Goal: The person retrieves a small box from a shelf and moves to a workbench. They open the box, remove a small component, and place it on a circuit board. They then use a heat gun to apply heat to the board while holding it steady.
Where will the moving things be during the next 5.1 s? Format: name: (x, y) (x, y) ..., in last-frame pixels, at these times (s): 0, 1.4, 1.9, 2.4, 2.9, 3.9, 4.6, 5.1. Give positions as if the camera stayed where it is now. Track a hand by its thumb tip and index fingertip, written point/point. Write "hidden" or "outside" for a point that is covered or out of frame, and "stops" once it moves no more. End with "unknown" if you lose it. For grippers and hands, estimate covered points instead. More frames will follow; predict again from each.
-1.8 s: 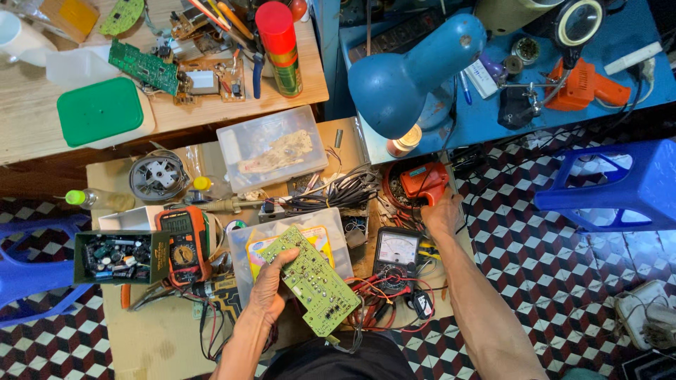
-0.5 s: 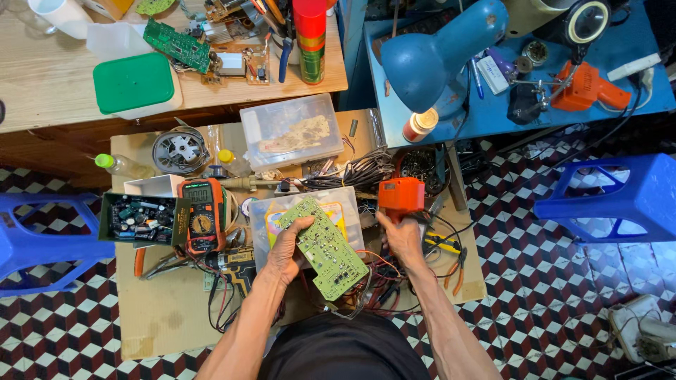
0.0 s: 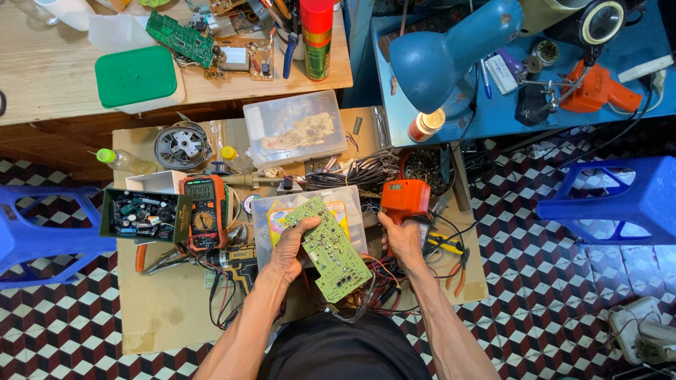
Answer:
orange soldering gun: (405, 199) (405, 205) (405, 206) (413, 215) (404, 254) (395, 250) stops
right hand: (380, 215)/(384, 222) (377, 216)/(378, 224) (376, 216)/(378, 223) (384, 226)/(385, 229) (371, 269)/(374, 261) (366, 268)/(367, 263) stops

